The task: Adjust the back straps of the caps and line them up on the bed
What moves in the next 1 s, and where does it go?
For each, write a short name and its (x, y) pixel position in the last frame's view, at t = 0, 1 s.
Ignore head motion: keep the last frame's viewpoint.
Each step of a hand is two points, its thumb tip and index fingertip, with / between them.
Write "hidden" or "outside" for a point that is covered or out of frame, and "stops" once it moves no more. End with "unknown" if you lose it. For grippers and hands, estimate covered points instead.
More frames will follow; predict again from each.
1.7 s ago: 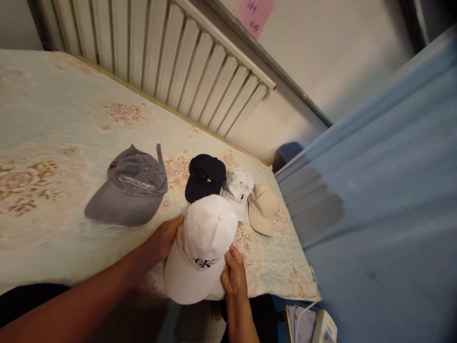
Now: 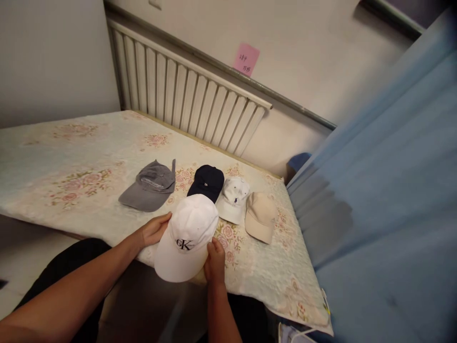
left hand: (175, 215)/(185, 216) (170, 232)/(173, 225)

